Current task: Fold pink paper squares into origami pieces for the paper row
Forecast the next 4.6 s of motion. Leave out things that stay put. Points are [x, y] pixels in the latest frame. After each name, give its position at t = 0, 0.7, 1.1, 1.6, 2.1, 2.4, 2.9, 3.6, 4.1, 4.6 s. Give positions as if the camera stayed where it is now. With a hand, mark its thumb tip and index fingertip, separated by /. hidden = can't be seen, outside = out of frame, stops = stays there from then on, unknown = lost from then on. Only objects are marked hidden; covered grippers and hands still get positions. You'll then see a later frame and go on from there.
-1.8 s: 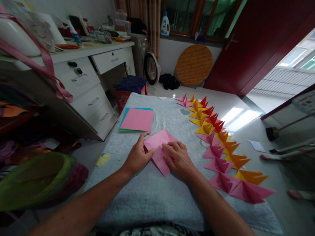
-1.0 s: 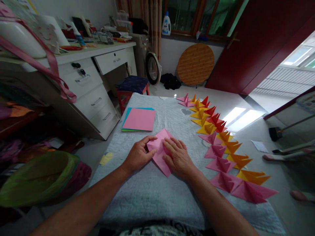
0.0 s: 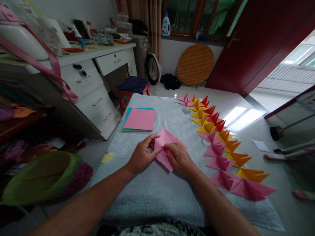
pink origami paper sheet: [164, 149] [165, 150] [166, 150] [164, 152] [166, 161] [166, 161] [166, 162] [165, 152] [164, 149] [163, 149]
left hand: [160, 149]/[160, 137] [156, 144]/[156, 142] [157, 146]/[158, 140] [158, 146]/[159, 147] [163, 151]/[164, 149] [165, 152]/[167, 153] [168, 155]/[169, 154] [168, 146]/[167, 147] [165, 146]/[165, 145] [160, 139]/[164, 136]
right hand: [168, 153]/[163, 148] [180, 150]/[177, 141] [179, 147]/[174, 144] [176, 149]/[171, 150] [173, 151]/[172, 152] [171, 150]/[169, 153] [169, 152]/[172, 157] [181, 155]/[175, 145] [167, 151]/[169, 150] [165, 150]/[168, 149]

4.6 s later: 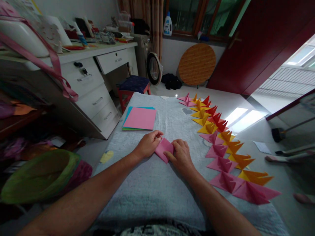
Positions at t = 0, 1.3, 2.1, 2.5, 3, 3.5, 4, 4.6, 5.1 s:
pink origami paper sheet: [164, 149] [164, 151] [162, 150] [166, 148] [163, 148] [173, 149] [168, 149] [167, 144] [167, 147]
left hand: [161, 139]/[164, 136] [164, 169]/[167, 163] [158, 174]/[157, 156] [170, 168]/[165, 156] [161, 157]/[163, 159] [170, 150]/[169, 151] [163, 143]/[161, 152] [163, 148]/[162, 137] [166, 152]/[165, 140]
right hand: [166, 150]/[169, 149] [175, 147]/[177, 135] [169, 156]/[162, 154] [173, 150]/[174, 148] [177, 147]/[174, 148] [175, 148]/[175, 146] [172, 147]/[173, 151] [178, 144]/[181, 140] [177, 146]/[175, 147]

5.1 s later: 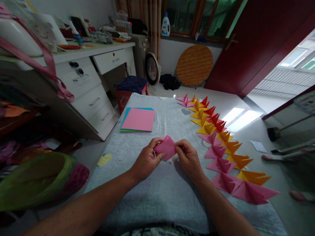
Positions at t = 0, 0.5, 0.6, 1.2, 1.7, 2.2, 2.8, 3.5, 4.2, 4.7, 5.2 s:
left hand: [165, 154]/[164, 141] [163, 152]/[162, 139] [163, 153]/[162, 137] [165, 155]/[170, 149] [164, 154]/[169, 151] [163, 154]/[169, 150] [162, 154]/[168, 147] [161, 154]/[167, 151] [163, 151]/[160, 144] [165, 155]/[160, 140] [165, 154]/[159, 136]
right hand: [176, 147]/[175, 149] [177, 147]/[177, 143] [176, 147]/[177, 145] [176, 149]/[174, 145] [176, 147]/[177, 144] [175, 148]/[178, 145] [174, 149]/[175, 147] [173, 154]/[168, 143] [173, 152]/[170, 152] [171, 152]/[171, 148] [169, 157]/[168, 144]

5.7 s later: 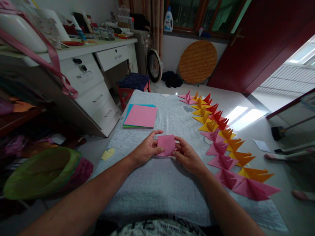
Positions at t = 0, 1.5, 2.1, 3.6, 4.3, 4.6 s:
left hand: [167, 150]/[163, 133] [164, 151]/[168, 141] [166, 148]/[167, 138] [166, 152]/[170, 141] [166, 150]/[165, 151] [164, 150]/[167, 151]
right hand: [171, 154]/[169, 139] [175, 148]/[169, 145] [175, 148]/[172, 146] [169, 154]/[166, 154] [176, 149]/[172, 147] [171, 149]/[170, 147]

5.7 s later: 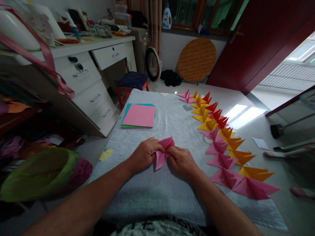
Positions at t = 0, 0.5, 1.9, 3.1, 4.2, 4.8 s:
pink origami paper sheet: [164, 150] [165, 148] [167, 147] [162, 143] [162, 146] [162, 146]
left hand: [161, 152]/[166, 155] [161, 151]/[170, 147] [160, 150]/[165, 152] [163, 146]/[164, 139] [164, 151]/[167, 150] [167, 152]/[166, 150]
right hand: [170, 155]/[167, 158] [170, 151]/[171, 145] [170, 152]/[170, 146] [171, 149]/[170, 142] [170, 149]/[169, 146] [169, 150]/[168, 148]

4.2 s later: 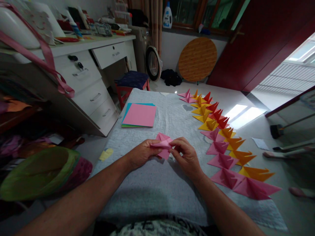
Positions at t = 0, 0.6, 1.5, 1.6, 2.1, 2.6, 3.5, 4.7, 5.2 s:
left hand: [165, 151]/[168, 150] [167, 151]/[166, 149] [163, 157]/[169, 151] [163, 157]/[169, 151] [164, 150]/[165, 149] [164, 149]/[164, 148] [166, 153]/[167, 154] [168, 155]/[170, 157] [166, 159]/[170, 160]
right hand: [171, 149]/[169, 146] [170, 150]/[168, 148] [168, 152]/[167, 145] [168, 152]/[166, 145] [168, 152]/[165, 147] [169, 151]/[166, 151] [170, 152]/[171, 147] [169, 147]/[170, 155] [171, 147]/[172, 152]

